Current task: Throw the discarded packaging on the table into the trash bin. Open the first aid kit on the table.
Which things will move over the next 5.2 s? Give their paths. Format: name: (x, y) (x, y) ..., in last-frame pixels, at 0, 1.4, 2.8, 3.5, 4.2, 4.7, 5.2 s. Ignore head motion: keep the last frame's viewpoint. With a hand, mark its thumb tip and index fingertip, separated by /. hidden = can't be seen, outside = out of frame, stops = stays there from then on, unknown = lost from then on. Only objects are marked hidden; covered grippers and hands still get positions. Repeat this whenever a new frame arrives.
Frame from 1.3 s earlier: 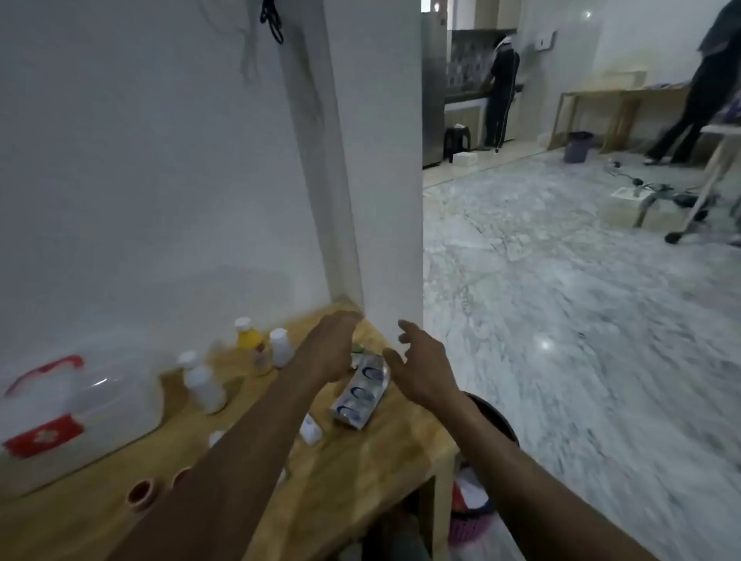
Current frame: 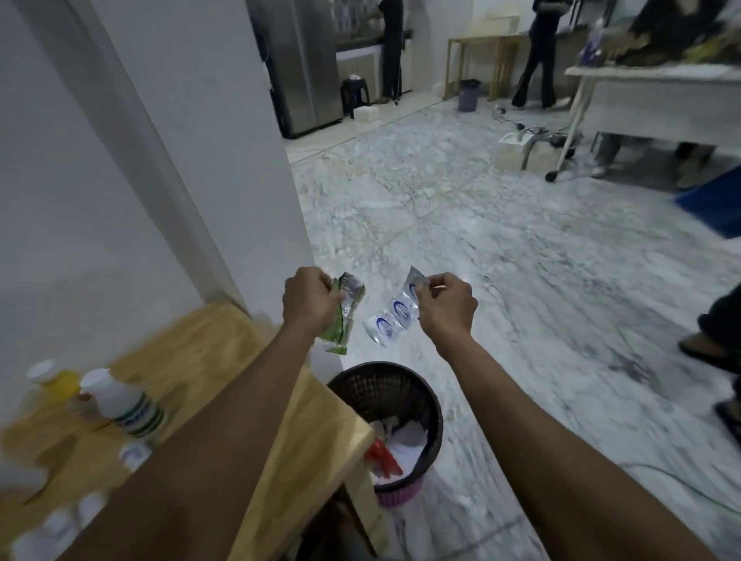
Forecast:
green foil wrapper: (343, 312) (390, 464) hidden hidden hidden hidden hidden
silver and blue foil packaging: (396, 310) (399, 442) hidden hidden hidden hidden hidden
left hand: (347, 292)/(335, 294) (349, 298)/(320, 283) outside outside outside outside outside
right hand: (419, 280)/(419, 287) (383, 304)/(392, 297) outside outside outside outside outside

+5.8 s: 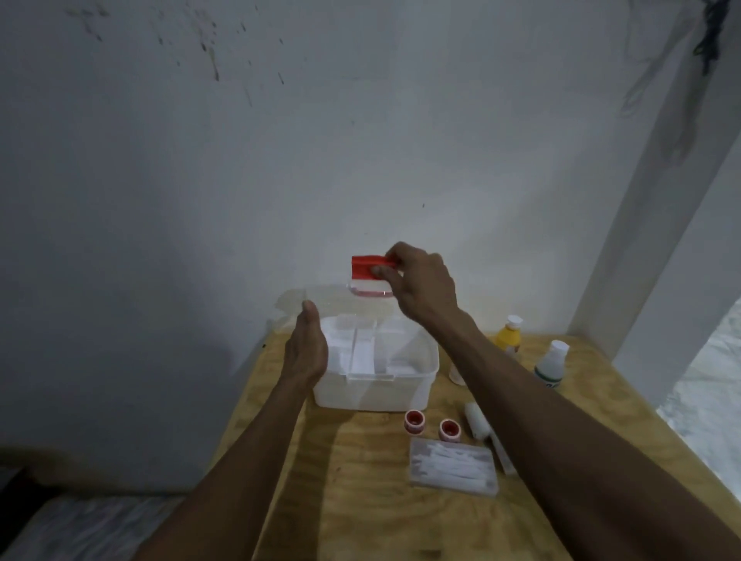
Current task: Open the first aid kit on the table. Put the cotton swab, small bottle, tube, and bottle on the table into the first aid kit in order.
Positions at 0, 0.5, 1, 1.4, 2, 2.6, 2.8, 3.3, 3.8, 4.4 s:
clear cotton swab box: (453, 466) (453, 466) (453, 466) (453, 466) (453, 466) (436, 464) (435, 465) (406, 321) (387, 350) (387, 354)
left hand: (307, 296)/(314, 307) (340, 323)/(324, 315) (343, 325)/(327, 318) (341, 325)/(327, 318) (341, 326)/(326, 320) (339, 328)/(328, 324) (339, 330)/(330, 326) (338, 329)/(332, 328) (339, 333)/(334, 333) (337, 334)/(334, 336)
right hand: (376, 263)/(386, 262) (378, 227)/(387, 216) (390, 223)/(390, 221) (393, 231)/(393, 219) (405, 239)/(406, 222) (436, 491)/(420, 433) (427, 486)/(417, 425) (387, 308)/(408, 283) (379, 369)/(392, 340) (386, 332)/(390, 344)

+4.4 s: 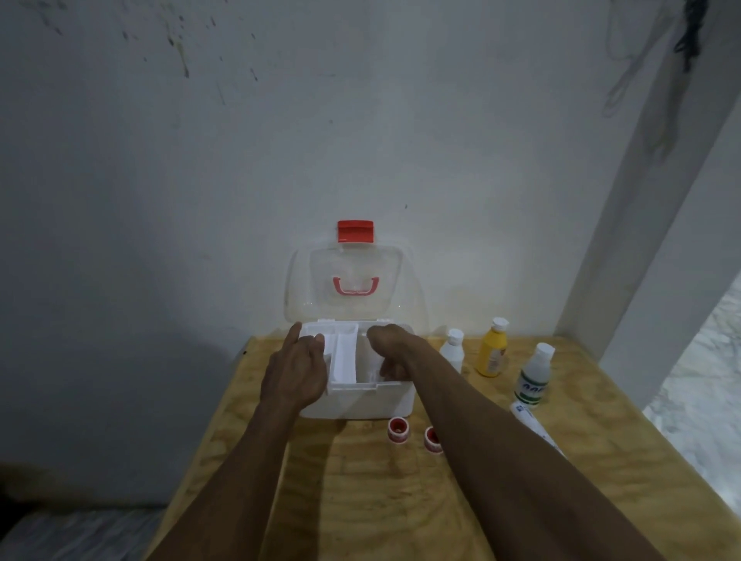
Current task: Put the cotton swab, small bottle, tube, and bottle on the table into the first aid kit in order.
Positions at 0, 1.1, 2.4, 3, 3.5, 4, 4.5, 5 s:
small red and white tape roll: (398, 429) (398, 429) (305, 334) (306, 337) (307, 342) stops
small red and white tape roll: (432, 438) (432, 438) (348, 326) (323, 328) (322, 335) stops
left hand: (318, 340)/(316, 342) (318, 326)/(308, 326) (310, 335)/(302, 332) (310, 340)/(307, 331) (314, 341)/(308, 336) (395, 362)/(387, 343) (472, 420)/(456, 397) (474, 433)/(467, 411)
right hand: (369, 337)/(374, 349) (430, 357)/(431, 360) (339, 324)/(343, 326) (315, 331)/(318, 325) (320, 334)/(320, 326) (450, 338)/(440, 331) (487, 440)/(491, 422) (486, 434)/(498, 419)

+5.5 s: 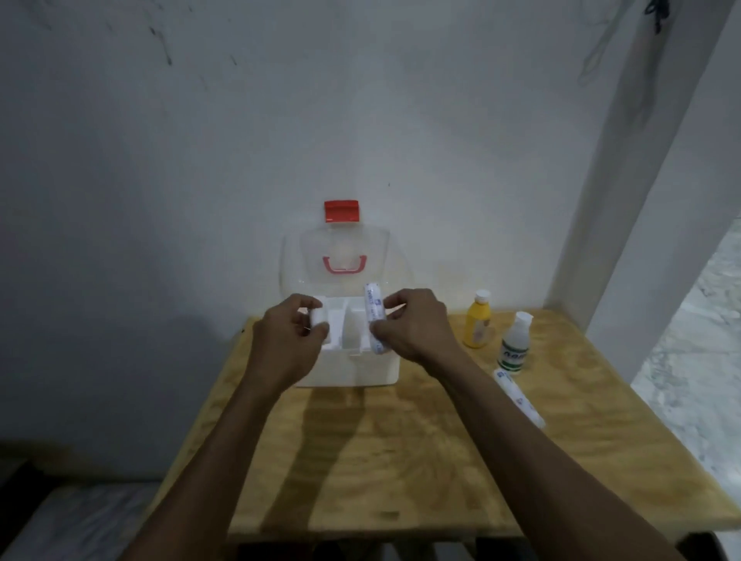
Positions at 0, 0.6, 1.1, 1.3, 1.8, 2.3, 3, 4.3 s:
short white gauze roll: (320, 320) hidden hidden hidden (299, 337) stops
long white tube-shaped roll: (375, 317) (326, 327) (328, 326) stops
long white tube-shaped roll: (488, 398) (488, 398) (488, 398) (488, 398) (488, 398) (500, 415) (384, 315) (351, 343)
long white tube-shaped roll: (519, 398) (519, 398) (519, 398) (519, 398) (519, 398) (500, 398) (426, 306) (365, 343)
left hand: (326, 325)/(323, 309) (306, 327)/(302, 316) (308, 324)/(300, 313) (317, 308)/(304, 301) (495, 386)/(474, 370) (511, 399)/(492, 400) (393, 314)/(384, 272) (345, 330)/(356, 327)
right hand: (373, 326)/(383, 306) (321, 322)/(333, 309) (321, 324)/(331, 310) (340, 311)/(347, 299) (513, 376)/(515, 365) (509, 400)/(518, 385) (427, 314)/(428, 265) (370, 337)/(365, 318)

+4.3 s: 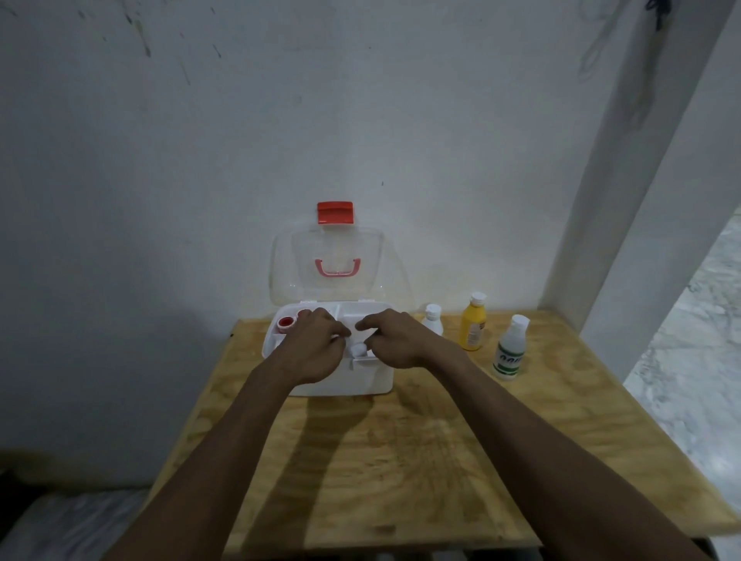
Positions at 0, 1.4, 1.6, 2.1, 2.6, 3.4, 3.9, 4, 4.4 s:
small white bottle: (432, 320) (432, 320) (438, 325) (439, 317) (348, 304) (351, 330) stops
white bottle with green label: (511, 347) (511, 347) (512, 351) (496, 326) (384, 305) (376, 336) stops
left hand: (338, 336)/(349, 333) (454, 314)/(443, 285) (449, 326)/(443, 298) (436, 300)/(438, 281) (341, 284)/(344, 266) (351, 325)/(354, 308) (355, 320)/(346, 297) (345, 307)/(327, 287) (321, 315)/(297, 307)
right hand: (364, 343)/(359, 323) (506, 321)/(515, 295) (507, 330)/(513, 309) (495, 304)/(499, 286) (378, 286)/(383, 265) (370, 334)/(374, 310) (387, 326)/(382, 295) (405, 307)/(398, 280) (467, 302)/(476, 278)

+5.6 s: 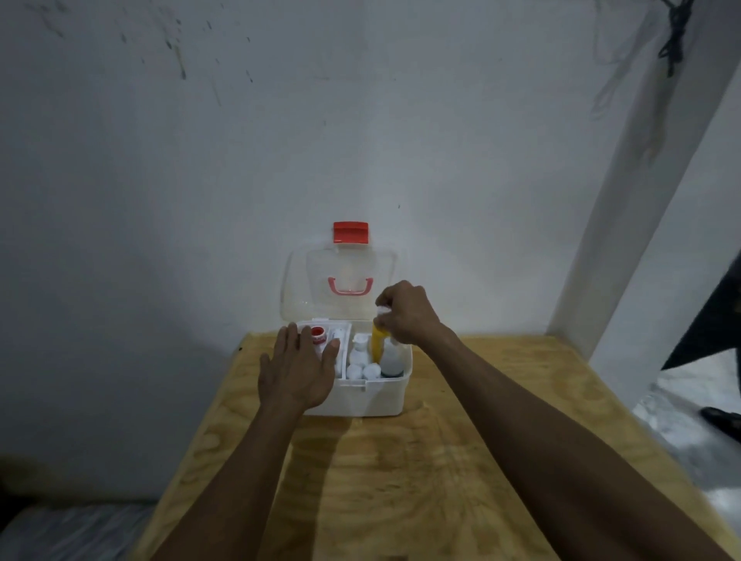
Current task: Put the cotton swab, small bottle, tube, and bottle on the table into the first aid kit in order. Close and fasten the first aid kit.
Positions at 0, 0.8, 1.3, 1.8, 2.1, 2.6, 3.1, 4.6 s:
first aid kit with red latch: (348, 367) (348, 367) (346, 363) (346, 363) (344, 365) (344, 373) (344, 377) (352, 335)
left hand: (332, 341)/(305, 324) (332, 340)/(307, 325) (330, 336)/(304, 320) (323, 333)/(294, 319) (300, 319)/(272, 301) (303, 332)/(307, 323) (324, 357)/(314, 328) (343, 337)/(324, 303)
right hand: (377, 319)/(380, 301) (370, 322)/(378, 299) (362, 252)/(371, 223) (351, 247)/(365, 223) (354, 276)/(362, 263) (358, 371)/(354, 361) (344, 380)/(364, 333) (357, 341)/(375, 303)

